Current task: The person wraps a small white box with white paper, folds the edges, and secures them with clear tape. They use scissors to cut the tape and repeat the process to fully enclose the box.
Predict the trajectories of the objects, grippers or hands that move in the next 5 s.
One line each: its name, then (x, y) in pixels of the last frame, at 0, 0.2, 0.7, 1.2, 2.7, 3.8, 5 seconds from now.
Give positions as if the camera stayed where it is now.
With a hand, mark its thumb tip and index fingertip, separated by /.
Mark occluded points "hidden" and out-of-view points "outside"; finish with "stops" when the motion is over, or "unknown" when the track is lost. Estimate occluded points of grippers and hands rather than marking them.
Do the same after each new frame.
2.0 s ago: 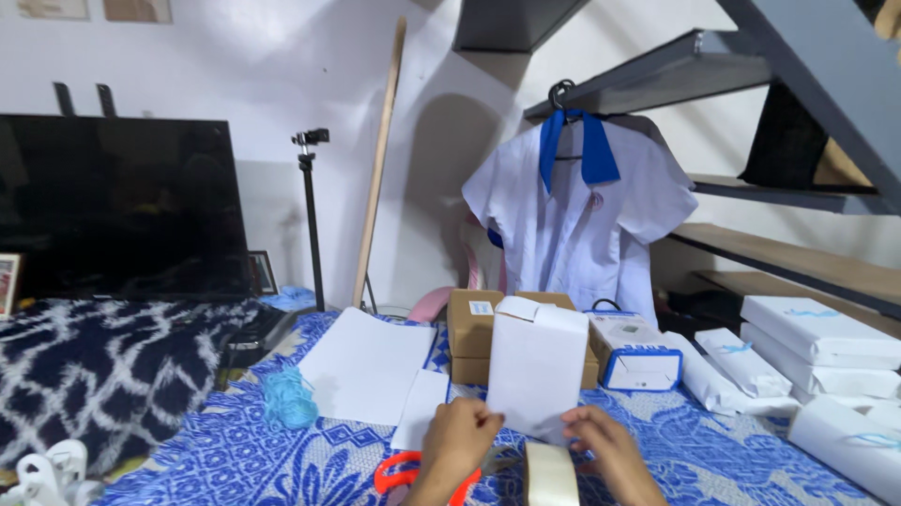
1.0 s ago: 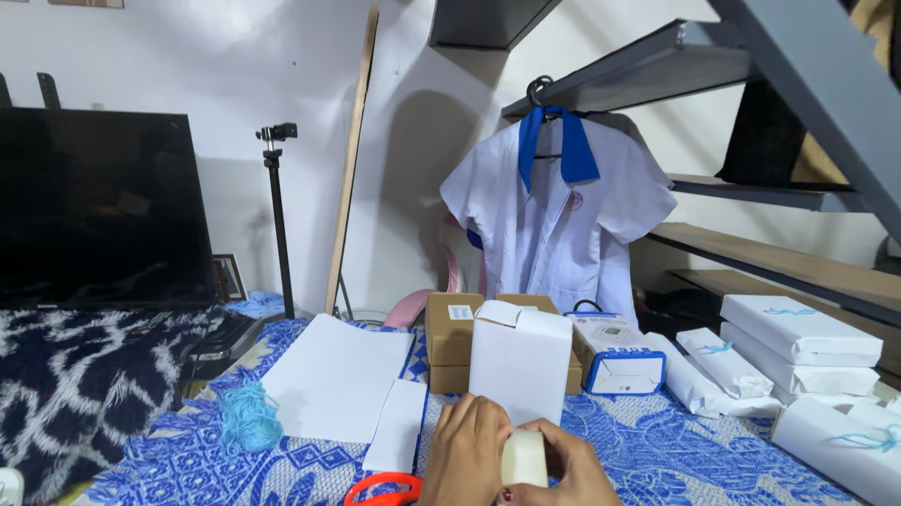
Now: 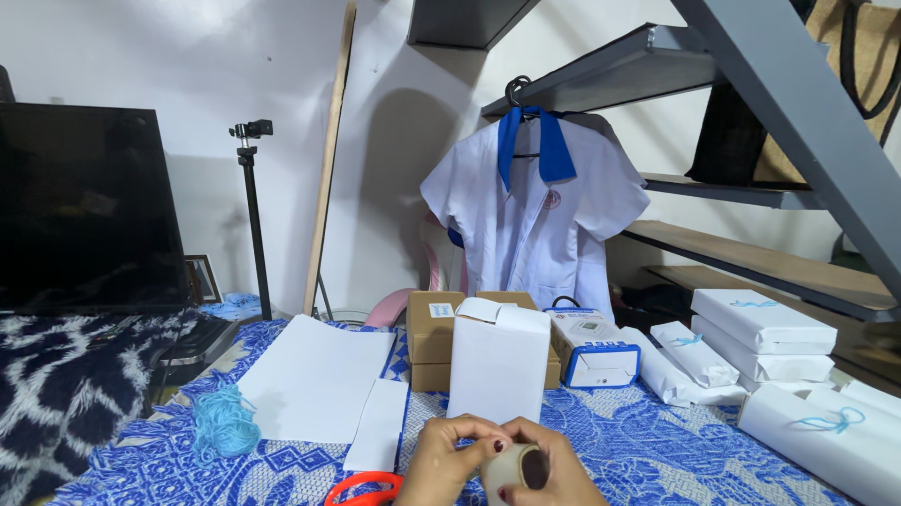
roll of clear tape: (515, 474) (511, 470) (511, 480) (533, 484) (521, 472) (515, 454) (524, 476)
orange-handled scissors: (370, 491) (370, 491) (370, 491) (415, 494) (474, 439) hidden (435, 492)
left hand: (501, 442)/(506, 441) (490, 424)/(502, 428) (500, 430)/(500, 427) outside/(377, 492) (429, 442)/(432, 419) (524, 425)/(520, 405) outside/(394, 487)
right hand: (513, 489)/(499, 447) (512, 468)/(498, 439) (508, 445)/(507, 401) (527, 435)/(523, 430) (526, 434)/(522, 423) (524, 440)/(520, 421) (533, 435)/(520, 423)

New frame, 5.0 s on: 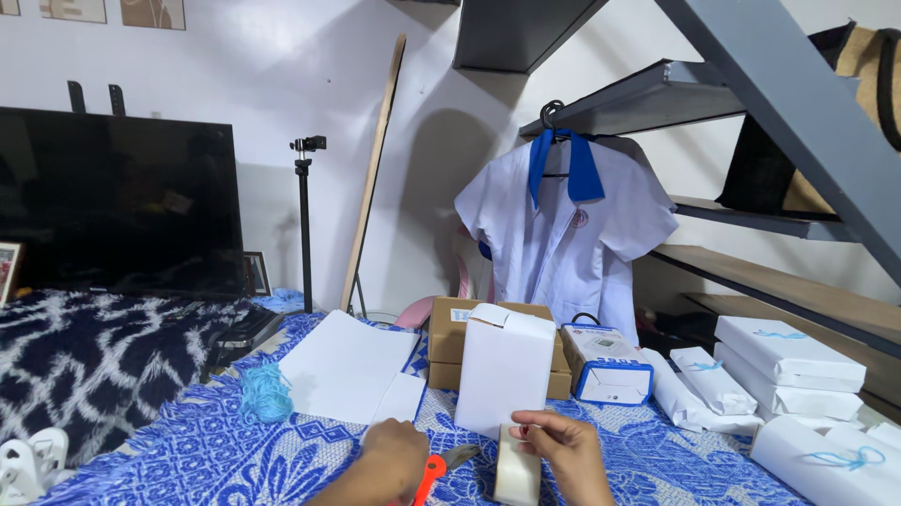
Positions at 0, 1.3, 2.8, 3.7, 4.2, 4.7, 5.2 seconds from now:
orange-handled scissors: (434, 468) (461, 415) (367, 454) stops
piece of clear tape: hidden hidden (510, 413) (498, 405) (432, 447) (429, 453) (425, 444)
left hand: outside/(401, 463) (436, 429)/(419, 416) (498, 399)/(500, 396) (451, 394)/(449, 374) (409, 456)/(418, 453) (405, 468)/(411, 464) (394, 479)/(407, 455)
right hand: (530, 431)/(519, 419) (529, 434)/(528, 410) (510, 453)/(517, 391) (548, 434)/(553, 406) (455, 463)/(446, 428) (446, 458)/(442, 433) (437, 465)/(435, 436)

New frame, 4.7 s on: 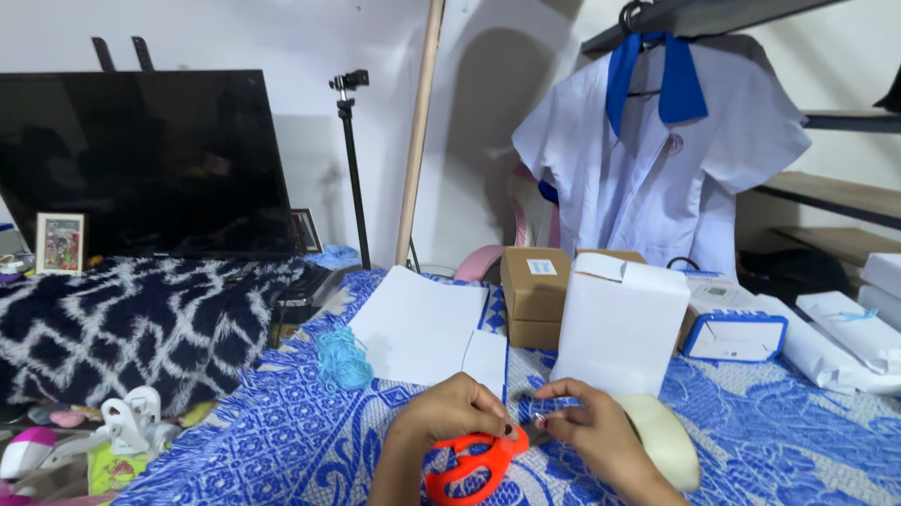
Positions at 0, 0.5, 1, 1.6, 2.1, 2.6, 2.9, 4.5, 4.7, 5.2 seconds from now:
white paper-wrapped box: (619, 327) (619, 327) (619, 327) (619, 327) (619, 327) (619, 327) (619, 327) (619, 327) (619, 327) (633, 340)
white paper strip: (486, 363) (486, 363) (486, 363) (486, 363) (486, 363) (486, 363) (486, 363) (609, 197) (588, 223) (559, 237)
left hand: (499, 434)/(504, 430) (488, 446)/(498, 420) (514, 408)/(512, 403) (504, 404)/(501, 401) (506, 420)/(503, 417) (507, 418)/(504, 416) (502, 378)/(499, 371) (549, 245)/(541, 204) (542, 250)/(523, 209) (555, 282)/(552, 274)
right hand: (545, 424)/(536, 396) (535, 431)/(528, 399) (530, 429)/(526, 385) (545, 413)/(549, 394) (540, 426)/(536, 399) (538, 424)/(533, 401) (540, 424)/(533, 399) (658, 394)/(668, 363) (680, 386)/(703, 357) (645, 339)/(638, 282)

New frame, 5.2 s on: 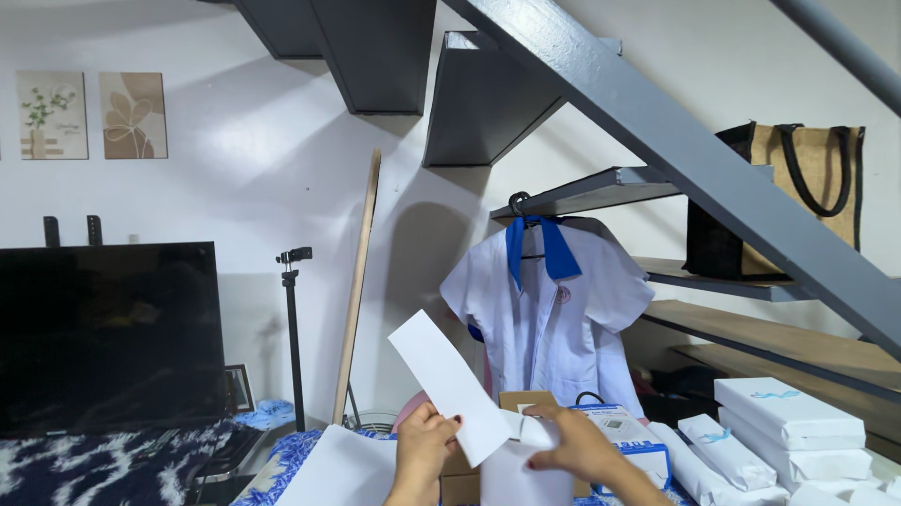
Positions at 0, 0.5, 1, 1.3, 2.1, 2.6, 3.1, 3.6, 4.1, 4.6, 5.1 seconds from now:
white paper-wrapped box: (524, 469) outside outside outside outside outside outside outside outside outside (563, 504)
white paper strip: (449, 388) (520, 387) (517, 382) (511, 393) (508, 400) (516, 410) (521, 407) (522, 409) (531, 413) (540, 425) (536, 421)
left hand: (458, 420)/(456, 412) (522, 431)/(518, 418) (530, 419)/(526, 402) (526, 425)/(521, 412) (518, 432)/(514, 408) (516, 440)/(518, 412) (518, 442)/(518, 417) (522, 448)/(520, 425) (528, 453)/(513, 435) (531, 461)/(521, 443) (528, 451)/(515, 445)
right hand: (530, 469)/(525, 413) outside/(565, 475) outside/(572, 481) outside/(580, 486) (576, 504)/(574, 487) (574, 500)/(578, 486) (573, 489)/(579, 481) (571, 484)/(574, 481) (572, 479)/(580, 471) (572, 476)/(573, 468) (597, 469)/(590, 448)

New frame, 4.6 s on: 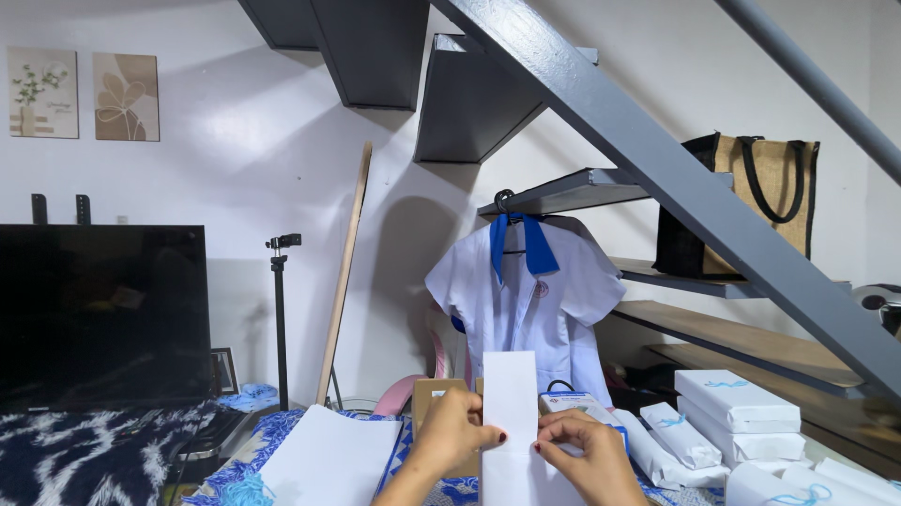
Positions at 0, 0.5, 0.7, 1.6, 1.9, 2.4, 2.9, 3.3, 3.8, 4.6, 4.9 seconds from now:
white paper-wrapped box: (527, 479) (531, 475) (532, 475) outside outside outside stops
white paper strip: (511, 402) (507, 398) (509, 401) (487, 504) outside outside outside outside outside outside outside
left hand: (502, 432)/(494, 417) (499, 424)/(488, 419) (496, 426)/(483, 420) (473, 498)/(467, 505) (457, 500)/(453, 499) (447, 504)/(436, 489) (455, 505)/(441, 488) outside/(439, 502) outside/(443, 499) outside outside
right hand: (538, 446)/(539, 439) (562, 443)/(557, 425) (551, 470)/(549, 437) outside outside (485, 500)/(481, 500) (487, 493)/(484, 497) (487, 495)/(484, 497) outside/(480, 499) (474, 496)/(473, 495) (483, 489)/(483, 490)

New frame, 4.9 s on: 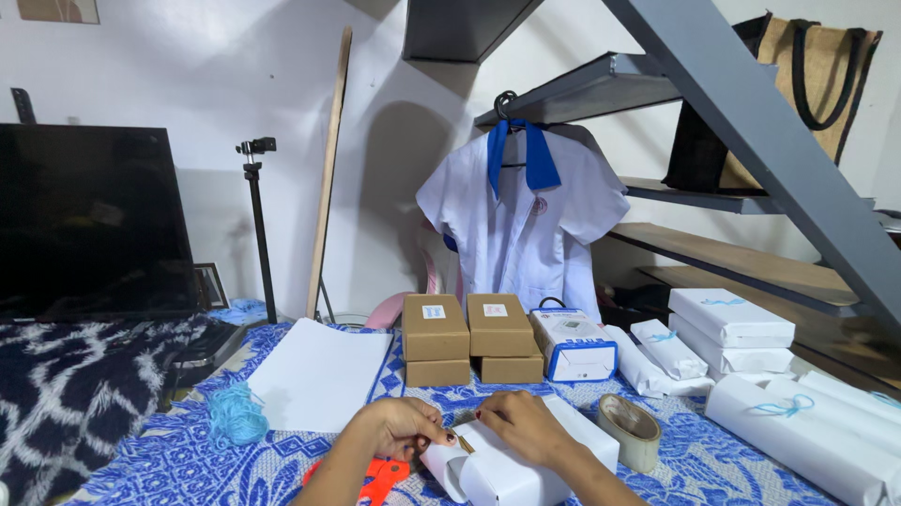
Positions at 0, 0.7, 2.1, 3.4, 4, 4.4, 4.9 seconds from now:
left hand: (452, 441)/(435, 433) (458, 439)/(437, 426) (448, 430)/(430, 415) (440, 424)/(419, 415) (449, 428)/(424, 423) (454, 432)/(428, 424) (447, 432)/(437, 424)
right hand: (483, 415)/(483, 417) (485, 413)/(484, 417) (505, 432)/(475, 426) (491, 433)/(474, 425) (485, 431)/(474, 424) (474, 433)/(469, 425) (469, 432)/(464, 422)

